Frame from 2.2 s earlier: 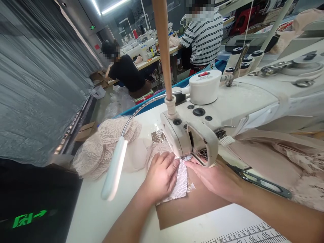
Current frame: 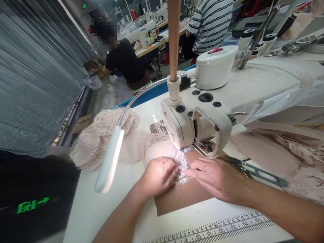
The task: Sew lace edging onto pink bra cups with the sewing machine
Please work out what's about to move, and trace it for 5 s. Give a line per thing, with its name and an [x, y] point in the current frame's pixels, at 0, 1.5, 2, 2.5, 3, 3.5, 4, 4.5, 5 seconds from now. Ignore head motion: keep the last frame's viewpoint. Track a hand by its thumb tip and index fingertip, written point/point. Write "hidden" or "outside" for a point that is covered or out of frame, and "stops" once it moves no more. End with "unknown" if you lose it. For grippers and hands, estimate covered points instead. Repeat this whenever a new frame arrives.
pink lace bra cup: [163, 157] [163, 157] [165, 157] [164, 153] [161, 149] [182, 182] [177, 176] [178, 178] [180, 180]
left hand: [178, 168]/[175, 174] [183, 172]/[187, 165] [182, 168]/[184, 160] [179, 163]/[185, 157] [177, 160]/[181, 155] [179, 170]/[177, 160] [174, 174]/[182, 167] [177, 173]/[186, 165] [182, 174]/[187, 162]
right hand: [199, 175]/[188, 178] [202, 178]/[193, 180] [203, 174]/[194, 177] [200, 161]/[185, 157] [200, 159]/[185, 155] [201, 157]/[189, 157] [203, 160]/[192, 164] [201, 167]/[188, 167] [203, 168]/[194, 170]

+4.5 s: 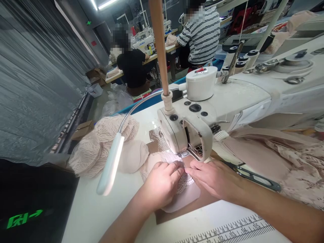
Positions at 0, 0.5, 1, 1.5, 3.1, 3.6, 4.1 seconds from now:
pink lace bra cup: [176, 184] [179, 186] [176, 180] [174, 176] [173, 195] [178, 209] [181, 212]
black thread snips: [256, 178] [256, 178] [256, 178] [256, 178] hidden [234, 162] [205, 175]
left hand: [176, 178]/[184, 170] [180, 179]/[185, 167] [178, 174]/[182, 163] [174, 175]/[181, 165] [186, 223]/[190, 214] [155, 174]/[157, 178] [158, 180]/[159, 185]
right hand: [198, 172]/[186, 172] [200, 173]/[192, 176] [200, 170]/[187, 169] [200, 177]/[194, 180] unknown

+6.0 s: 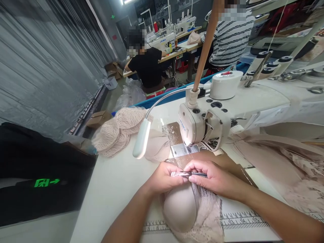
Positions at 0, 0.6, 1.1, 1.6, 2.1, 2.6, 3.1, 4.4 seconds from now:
pink lace bra cup: [190, 208] [191, 211] [193, 208] [186, 204] [189, 211] [198, 225] [195, 214] [195, 213]
black thread snips: [193, 175] [193, 175] [196, 174] [197, 173] [189, 170] [196, 178] [197, 169] [197, 168]
left hand: [189, 181]/[184, 184] [194, 186]/[175, 185] [184, 186]/[178, 184] [166, 173]/[168, 167] [177, 175]/[179, 163] [183, 201]/[182, 189] [186, 176]/[190, 177] [160, 155]/[162, 152]
right hand: [189, 177]/[186, 177] [188, 176]/[188, 179] [188, 178]/[189, 179] [191, 176]/[195, 179] [182, 175]/[191, 176] [186, 181]/[188, 184] [195, 169]/[190, 170] [194, 171]/[192, 173]

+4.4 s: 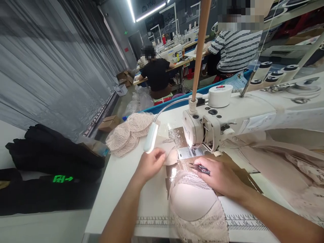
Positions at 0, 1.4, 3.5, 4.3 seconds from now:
pink lace bra cup: [195, 204] [214, 204] stops
pink lace bra cup: [166, 153] [170, 192] [179, 192] [182, 193]
black thread snips: [200, 169] [191, 171] hidden [192, 167]
left hand: [166, 156]/[168, 153] [177, 172]/[177, 156] [178, 175]/[176, 170] [184, 171]/[184, 174]
right hand: [197, 171]/[195, 174] [184, 172]/[191, 179] unknown

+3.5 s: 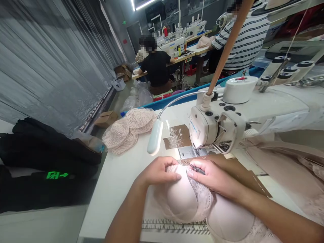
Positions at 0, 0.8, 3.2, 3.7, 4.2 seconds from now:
pink lace bra cup: [234, 219] [234, 219] hidden [101, 129] [131, 122]
pink lace bra cup: [182, 194] [186, 196] [128, 197] [86, 146] [113, 137]
black thread snips: hidden [198, 169] hidden [133, 123] [148, 119]
left hand: [182, 178]/[180, 171] [190, 173]/[188, 176] [117, 208]/[119, 185] [80, 156]/[86, 152] [127, 143]/[122, 130]

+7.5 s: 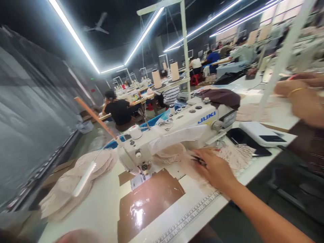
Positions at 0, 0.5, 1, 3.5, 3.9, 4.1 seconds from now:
black thread snips: [199, 161] [132, 218] [120, 227] [175, 193] stops
pink bra cup with loose lace: [160, 207] outside outside outside stops
right hand: [197, 160]/[192, 153] [135, 218]/[132, 217] [120, 229]/[132, 239] outside outside [158, 239]/[154, 242]

